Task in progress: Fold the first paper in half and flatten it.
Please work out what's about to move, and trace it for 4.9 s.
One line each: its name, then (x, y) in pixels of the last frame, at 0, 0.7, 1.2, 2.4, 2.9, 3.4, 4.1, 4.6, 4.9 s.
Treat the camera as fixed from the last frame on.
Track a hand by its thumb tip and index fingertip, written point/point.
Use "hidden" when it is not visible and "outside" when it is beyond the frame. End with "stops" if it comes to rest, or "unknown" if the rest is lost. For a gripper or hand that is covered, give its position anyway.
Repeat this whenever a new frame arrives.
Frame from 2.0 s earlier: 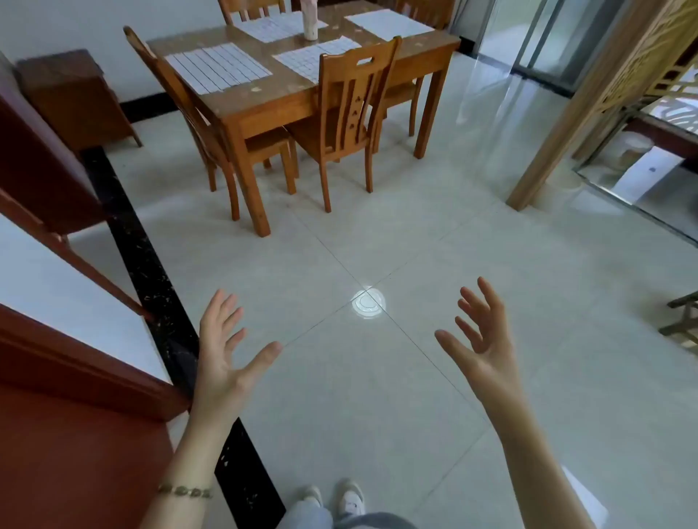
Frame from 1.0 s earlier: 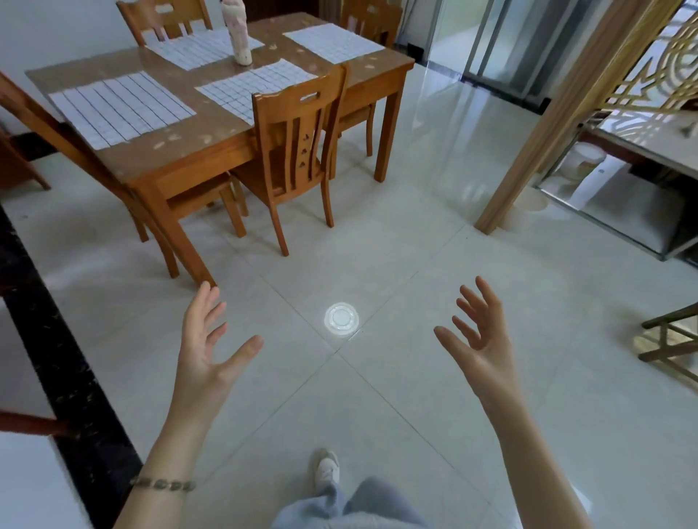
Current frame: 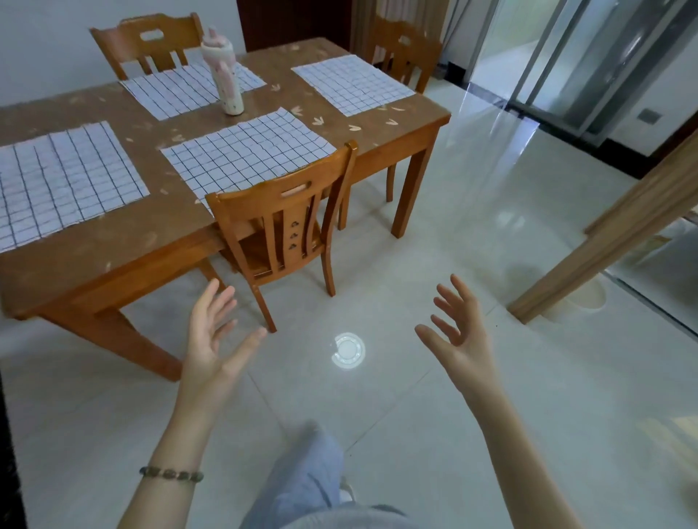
white grid-patterned paper: (249, 155) (249, 155) (249, 155) (249, 155) (249, 155) (249, 155) (260, 150) (264, 163) (261, 159)
left hand: (266, 330)/(220, 277) (268, 146)/(233, 118) (249, 120)/(210, 95) (190, 125)/(168, 129) (178, 147)/(163, 146) (172, 136)/(164, 140) (184, 148)/(185, 142) (215, 190)/(212, 181) (236, 144)/(229, 150)
right hand: (414, 325)/(448, 274) (369, 144)/(390, 111) (329, 103)/(337, 76) (283, 96)/(282, 90) (278, 112)/(283, 114) (280, 102)/(285, 97) (316, 105)/(315, 103) (328, 127)/(320, 128) (279, 124)/(272, 125)

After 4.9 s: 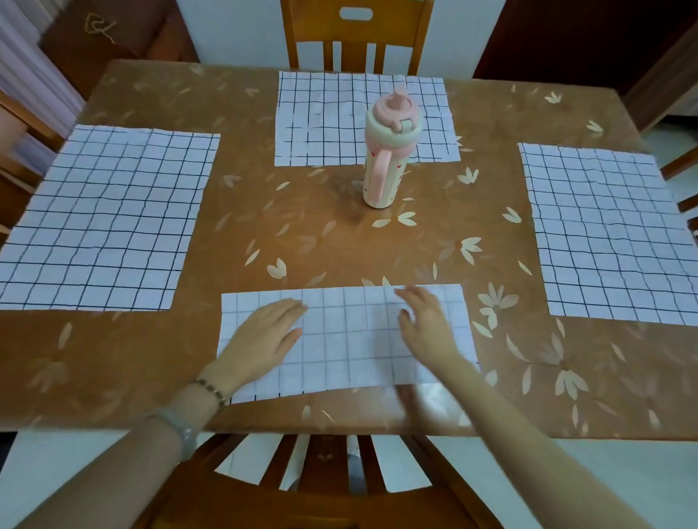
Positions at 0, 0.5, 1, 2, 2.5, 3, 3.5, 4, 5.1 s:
white grid-patterned paper: (347, 339) (347, 339) (347, 339) (347, 339) (349, 338) (315, 330) (345, 335) (365, 335) (389, 336)
left hand: (304, 329)/(303, 307) (321, 324)/(305, 297) (265, 311)/(239, 286) (255, 330)/(212, 316) (249, 334)/(247, 331) (218, 304)/(217, 300) (299, 302)/(299, 289) (344, 303)/(344, 277) (359, 326)/(344, 289)
right hand: (407, 312)/(398, 296) (357, 318)/(366, 299) (425, 296)/(439, 277) (407, 312)/(410, 295) (357, 346)/(352, 308) (325, 356)/(324, 304) (323, 363)/(321, 288) (324, 324)/(346, 288) (437, 320)/(444, 326)

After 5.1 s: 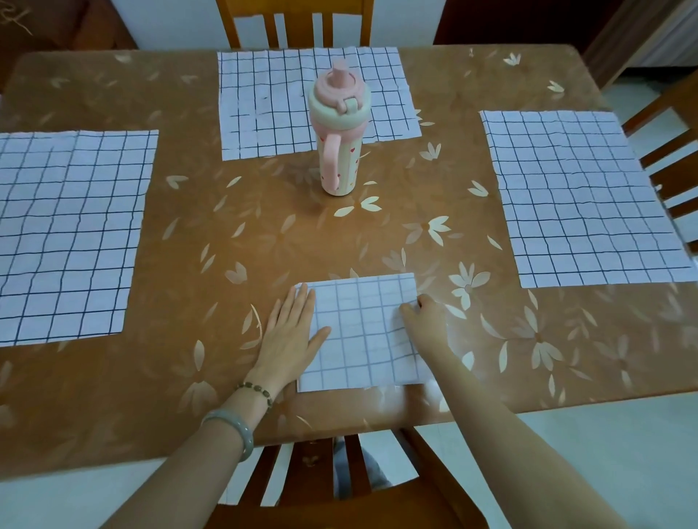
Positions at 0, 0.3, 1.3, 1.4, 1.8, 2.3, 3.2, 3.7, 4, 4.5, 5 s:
white grid-patterned paper: (361, 332) (364, 335) (362, 335) (362, 335) (362, 335) (362, 335) (325, 340) (310, 347) (311, 344) (326, 344) (338, 339)
left hand: (327, 326)/(310, 288) (331, 330)/(311, 301) (333, 333)/(310, 301) (330, 336)/(308, 301) (363, 325)/(338, 280) (320, 345)/(303, 312) (283, 332)/(276, 334) (264, 362)/(257, 343) (269, 365)/(272, 334) (300, 365)/(300, 321) (350, 356)/(349, 313)
right hand: (409, 308)/(416, 315) (416, 320)/(429, 319) (352, 309)/(355, 282) (384, 302)/(391, 278) (401, 300)/(412, 278) (403, 302)/(414, 273) (351, 339)/(344, 318) (315, 368)/(310, 317) (316, 374)/(309, 304) (314, 370)/(306, 289) (363, 304)/(358, 309)

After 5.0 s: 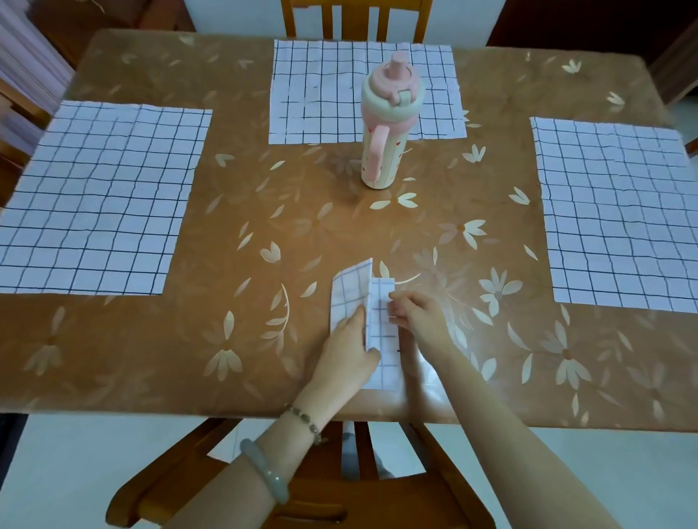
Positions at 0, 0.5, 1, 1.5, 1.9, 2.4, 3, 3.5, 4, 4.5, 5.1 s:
white grid-patterned paper: (363, 327) (370, 333) (368, 333) (368, 333) (368, 333) (368, 333) (368, 333) (368, 333) (371, 332) (410, 339) (540, 360)
left hand: (374, 344)/(377, 302) (371, 327)/(364, 299) (363, 333)/(345, 304) (351, 344)/(337, 299) (357, 330)/(349, 280) (343, 386)/(336, 345) (354, 346)/(340, 304) (341, 370)/(332, 333) (357, 329)/(330, 301) (405, 334)/(418, 321) (503, 350)/(502, 342)
right hand: (391, 297)/(386, 301) (395, 319)/(396, 316) (396, 311)/(394, 293) (376, 310)/(383, 286) (374, 308)/(379, 283) (374, 307)/(379, 281) (374, 308)/(380, 282) (382, 344)/(390, 317) (398, 352)/(402, 334) (416, 335)/(416, 329) (560, 375)/(559, 370)

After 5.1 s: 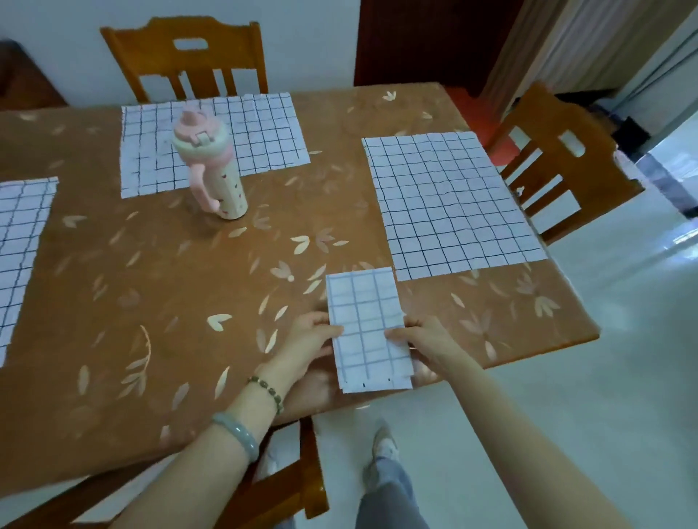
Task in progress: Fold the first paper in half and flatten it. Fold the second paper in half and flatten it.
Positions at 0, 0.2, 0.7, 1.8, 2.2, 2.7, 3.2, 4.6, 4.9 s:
left hand: (341, 330)/(343, 324) (351, 336)/(350, 330) (345, 338)/(333, 334) (445, 262)/(369, 193) (662, 283)/(592, 180) outside outside (665, 60)/(637, 65) (625, 83)/(609, 88)
right hand: (388, 337)/(386, 334) (398, 340)/(417, 336) (393, 340)/(405, 334) (475, 272)/(491, 204) (686, 296)/outside outside outside (627, 59)/(587, 33) (583, 72)/(559, 36)

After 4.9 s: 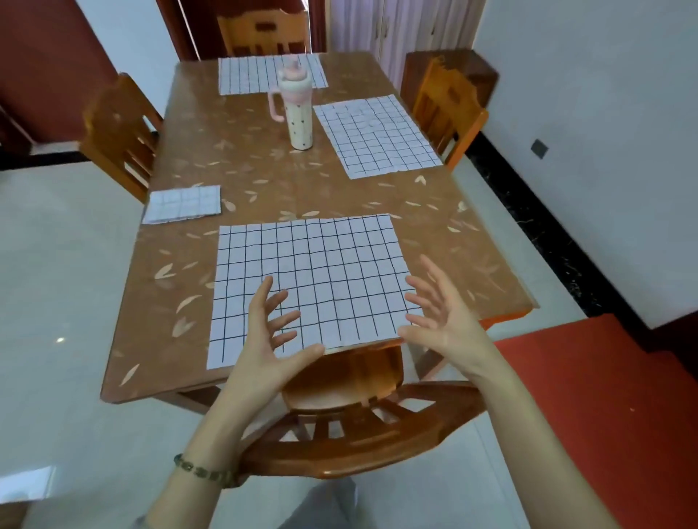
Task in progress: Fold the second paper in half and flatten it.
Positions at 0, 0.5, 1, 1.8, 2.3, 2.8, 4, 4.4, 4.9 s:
white grid-patterned paper: (310, 286) (310, 286) (310, 286) (317, 288) (322, 254) (327, 286) stops
left hand: (324, 349)/(273, 272) (306, 254)/(270, 206) (249, 243)/(222, 234) (236, 234)/(225, 237) (229, 224)/(221, 211) (226, 310)/(235, 303) (296, 276)/(282, 262) (300, 277)/(284, 259) (312, 278)/(299, 264)
right hand: (392, 329)/(419, 257) (370, 240)/(381, 191) (374, 222)/(376, 206) (379, 216)/(382, 213) (407, 202)/(408, 196) (430, 278)/(421, 276) (340, 271)/(342, 259) (347, 266)/(350, 252) (330, 272)/(332, 262)

